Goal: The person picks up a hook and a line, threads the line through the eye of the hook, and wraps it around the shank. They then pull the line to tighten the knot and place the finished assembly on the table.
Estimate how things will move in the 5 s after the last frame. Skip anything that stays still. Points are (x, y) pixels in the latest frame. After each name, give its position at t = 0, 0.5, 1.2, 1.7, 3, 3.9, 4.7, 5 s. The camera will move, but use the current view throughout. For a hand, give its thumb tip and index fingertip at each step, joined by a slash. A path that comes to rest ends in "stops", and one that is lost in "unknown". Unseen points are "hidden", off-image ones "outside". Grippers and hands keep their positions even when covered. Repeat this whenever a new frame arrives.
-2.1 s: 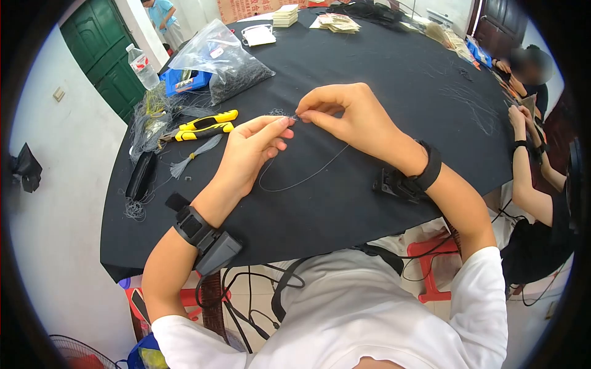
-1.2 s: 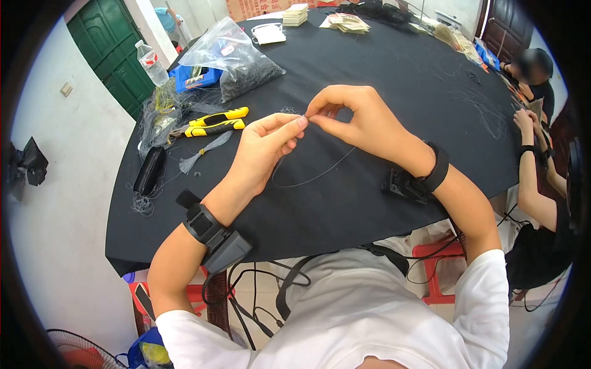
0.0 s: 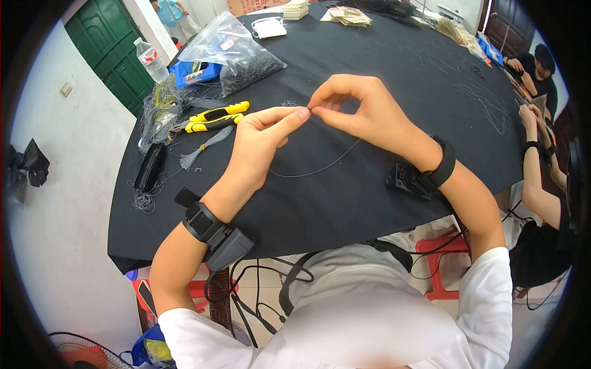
thin grey fishing line: (314, 172) (316, 167) (315, 168) (310, 170) (292, 170) (303, 151) (349, 104) (348, 114)
small dark fishing hook: (309, 109) (309, 110) (311, 115) (315, 119) (318, 108) (371, 76) (341, 142) (339, 151)
left hand: (302, 116)/(307, 113) (300, 113)/(303, 112) (303, 117)/(303, 117) (307, 121)/(310, 122) (304, 107)/(310, 107) (356, 71)/(362, 73) (332, 136)/(335, 137) (333, 146)/(335, 145)
right hand: (323, 111)/(317, 106) (321, 110)/(317, 108) (318, 120)/(319, 118) (321, 126)/(328, 119) (305, 168)/(305, 167) (309, 152)/(305, 157) (371, 62)/(362, 56) (363, 59)/(350, 50)

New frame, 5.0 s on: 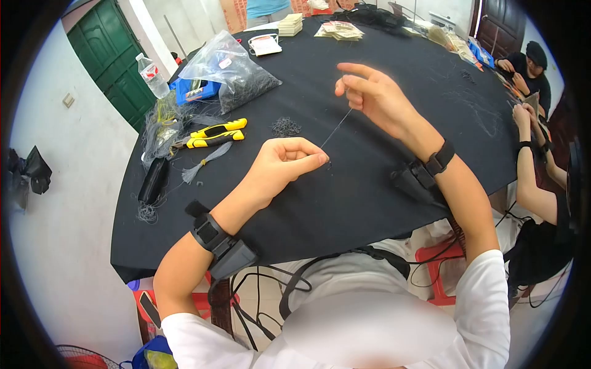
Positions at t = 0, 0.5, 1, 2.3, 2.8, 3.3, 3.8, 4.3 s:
thin grey fishing line: (336, 128) (330, 141) (317, 145) (319, 148) (320, 161) (317, 171) (317, 164) (316, 165)
small dark fishing hook: (329, 163) (322, 153) (312, 137) stops
left hand: (323, 159)/(325, 158) (315, 151)/(316, 149) (302, 141)/(302, 136) (304, 144)/(304, 139) (302, 142)/(303, 138) (302, 142)/(303, 135) (300, 140)/(301, 134) (299, 137)/(301, 130)
right hand: (349, 77)/(338, 67) (332, 110)/(329, 113) (322, 134)/(327, 136) (320, 139)/(319, 137) stops

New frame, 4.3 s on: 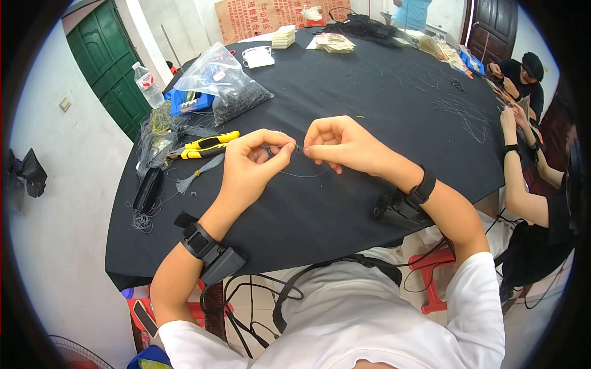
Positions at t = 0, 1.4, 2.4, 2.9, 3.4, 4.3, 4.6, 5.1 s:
thin grey fishing line: (305, 176) (291, 162) (300, 150) (300, 146) (292, 184) (288, 159) (297, 143) (301, 143)
right hand: (308, 151)/(310, 152) (311, 142)/(314, 143) (311, 134)/(312, 132) (306, 146)/(306, 150) (299, 157)/(304, 160) (303, 158)/(306, 155) (306, 152)/(311, 151) (311, 146)/(314, 144)

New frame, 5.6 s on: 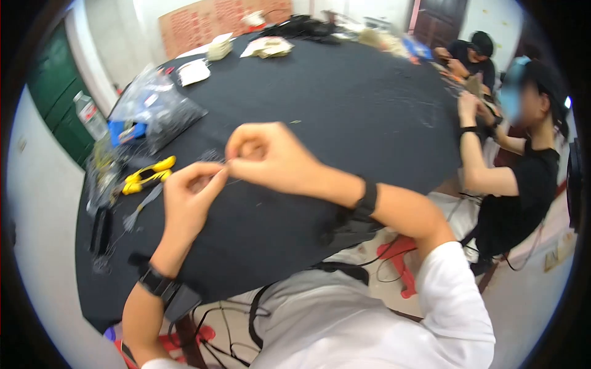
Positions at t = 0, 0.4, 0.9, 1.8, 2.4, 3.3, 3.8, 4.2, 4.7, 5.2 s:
thin grey fishing line: (233, 182) (244, 176) (248, 173) (226, 195) (216, 190) (239, 185) (232, 198) (233, 204) (222, 196) (230, 182)
small dark fishing hook: hidden (239, 180) (238, 179) (223, 164) (212, 168) (236, 178) (225, 169) (221, 164) (217, 163) (227, 171)
left hand: (224, 173)/(225, 170) (230, 178)/(231, 175) (227, 178)/(231, 169) (213, 170)/(217, 160) (207, 165)/(210, 159) (226, 178)/(231, 174) (215, 173)/(221, 166) (210, 168)/(215, 161) (210, 168)/(213, 160) (217, 169)/(220, 164)
right hand: (232, 166)/(237, 164) (230, 161)/(230, 159) (234, 154)/(234, 154) (230, 183)/(235, 184) (227, 180)/(230, 176) (234, 157)/(236, 151) (233, 178)/(232, 179) (228, 181)/(233, 183) (225, 186)/(231, 186) (230, 162)/(230, 159)

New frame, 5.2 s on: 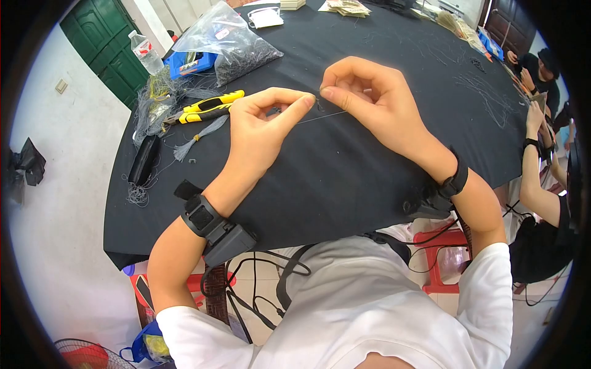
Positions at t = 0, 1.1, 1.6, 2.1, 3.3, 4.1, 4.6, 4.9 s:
thin grey fishing line: (322, 117) (343, 115) (329, 125) (321, 135) (321, 124) (325, 138) (313, 136) (312, 126)
small dark fishing hook: (319, 106) (333, 116) (328, 105) (317, 96) (316, 110) (320, 106) (306, 97) (310, 102)
left hand: (309, 102)/(311, 97) (321, 113)/(326, 107) (312, 107)/(316, 96) (307, 101)/(310, 91) (312, 103)/(311, 103) (313, 105)/(316, 102) (299, 96)/(302, 92) (304, 99)/(306, 95)
right hand: (330, 95)/(329, 92) (332, 88)/(331, 85) (331, 98)/(328, 99) (327, 106)/(322, 108) (329, 99)/(329, 98) (327, 112)/(324, 116) (318, 121)/(326, 122) (325, 106)/(329, 104)

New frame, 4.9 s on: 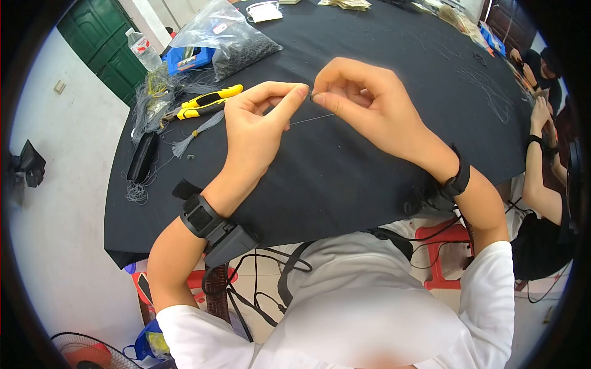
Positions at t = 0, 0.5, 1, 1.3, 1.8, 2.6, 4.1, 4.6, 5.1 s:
thin grey fishing line: (312, 119) (328, 118) (327, 121) (321, 117) (320, 125) (328, 125) (324, 122) (326, 123) (322, 143)
small dark fishing hook: (309, 95) (326, 106) (324, 102) (321, 99) (318, 102) (329, 102) (335, 109) (327, 101) (314, 96)
left hand: (304, 91)/(306, 88) (318, 101)/(320, 99) (315, 98)/(317, 94) (313, 96)/(316, 96) (315, 102)/(320, 105) (316, 98)/(321, 97) (325, 108)/(327, 106) (313, 99)/(318, 95) (307, 94)/(308, 88)
right hand: (326, 98)/(330, 96) (330, 83)/(329, 79) (326, 88)/(327, 87) (332, 87)/(331, 81) (326, 95)/(326, 88) (326, 88)/(325, 90) (327, 89)/(327, 86) (324, 92)/(322, 94) (319, 116)/(316, 120)

